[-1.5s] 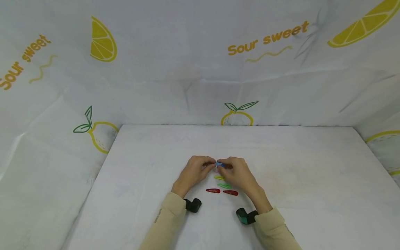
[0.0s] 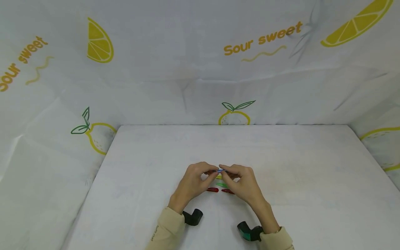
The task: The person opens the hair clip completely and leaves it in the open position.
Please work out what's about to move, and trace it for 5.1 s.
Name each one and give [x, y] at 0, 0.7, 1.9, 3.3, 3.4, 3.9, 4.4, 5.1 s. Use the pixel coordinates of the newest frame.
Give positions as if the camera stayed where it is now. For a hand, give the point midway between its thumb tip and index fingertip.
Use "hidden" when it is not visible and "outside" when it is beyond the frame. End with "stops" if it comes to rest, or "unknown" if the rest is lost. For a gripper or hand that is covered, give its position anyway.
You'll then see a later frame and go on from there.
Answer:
blue hair clip: [220, 171] [220, 171] [222, 170] hidden hidden [224, 168] [227, 167] [235, 165]
left hand: [224, 174] [225, 174] [225, 172] [225, 173] [226, 173] [226, 171] [227, 169] [235, 168]
right hand: [226, 171] [226, 172] [226, 171] [226, 172] [227, 171] [231, 169] [236, 170] [244, 169]

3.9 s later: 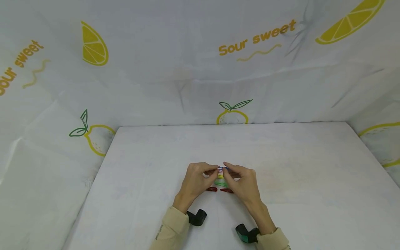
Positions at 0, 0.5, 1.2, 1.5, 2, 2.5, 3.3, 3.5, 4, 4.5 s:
blue hair clip: [222, 168] [224, 166] [232, 165] [235, 165] [236, 167] [235, 167] hidden hidden hidden hidden
left hand: [224, 171] [225, 169] [233, 167] [235, 168] [236, 169] [236, 169] [224, 164] [221, 166] [219, 171] [221, 171]
right hand: [228, 168] [233, 170] [242, 168] [244, 168] [245, 169] [245, 169] [235, 167] [230, 169] [226, 171] [225, 172]

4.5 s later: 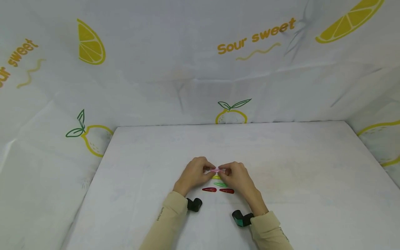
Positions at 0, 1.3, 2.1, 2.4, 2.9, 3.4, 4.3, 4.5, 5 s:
right hand: [224, 172] [222, 170] [225, 167] stops

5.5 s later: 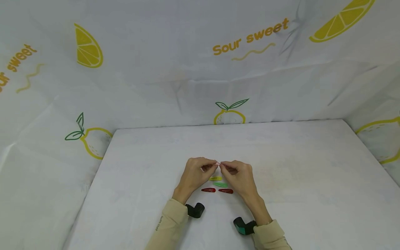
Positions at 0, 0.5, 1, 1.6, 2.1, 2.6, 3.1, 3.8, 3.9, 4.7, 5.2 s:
pink hair clip: [219, 164] [220, 165] [226, 168] [234, 172] [235, 174] [235, 175] [235, 174] [235, 174] [235, 174] hidden hidden
left hand: [222, 165] [223, 167] [228, 172] [235, 176] [236, 178] [236, 178] [236, 177] [236, 176] [234, 175] [216, 173] [217, 180]
right hand: [226, 166] [229, 169] [235, 172] [243, 176] [244, 178] [244, 178] [244, 178] [243, 177] [241, 176] [221, 177] [220, 178]

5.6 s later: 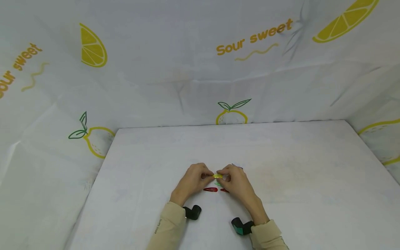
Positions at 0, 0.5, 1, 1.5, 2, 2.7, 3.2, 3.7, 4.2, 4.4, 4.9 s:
yellow hair clip: [217, 176] [217, 172] [215, 171] [217, 170] [218, 170] [219, 170] [219, 170] [220, 170] [224, 170] [227, 171] [235, 176]
left hand: [219, 178] [219, 174] [219, 173] [222, 173] [222, 173] [222, 173] [223, 173] [223, 173] [226, 173] [228, 175] [236, 180]
right hand: [223, 178] [219, 174] [220, 171] [223, 170] [223, 169] [224, 169] [224, 169] [225, 170] [233, 171] [236, 171] [245, 176]

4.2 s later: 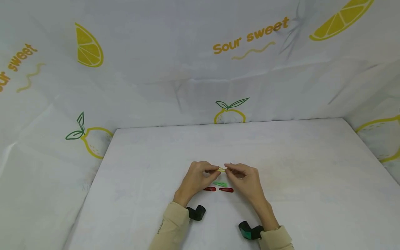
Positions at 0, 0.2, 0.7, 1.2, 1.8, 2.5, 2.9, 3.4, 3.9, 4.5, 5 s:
yellow hair clip: [222, 169] [225, 170] [233, 175] [237, 180] [236, 180] [235, 180] [239, 181] stops
left hand: [224, 172] [226, 174] [234, 179] [235, 184] [233, 185] [234, 184] [231, 179] [220, 176] [209, 182] [210, 191] [212, 190]
right hand: [231, 170] [235, 170] [244, 175] [246, 179] [245, 180] [244, 181] [243, 180] [227, 184] [216, 189] stops

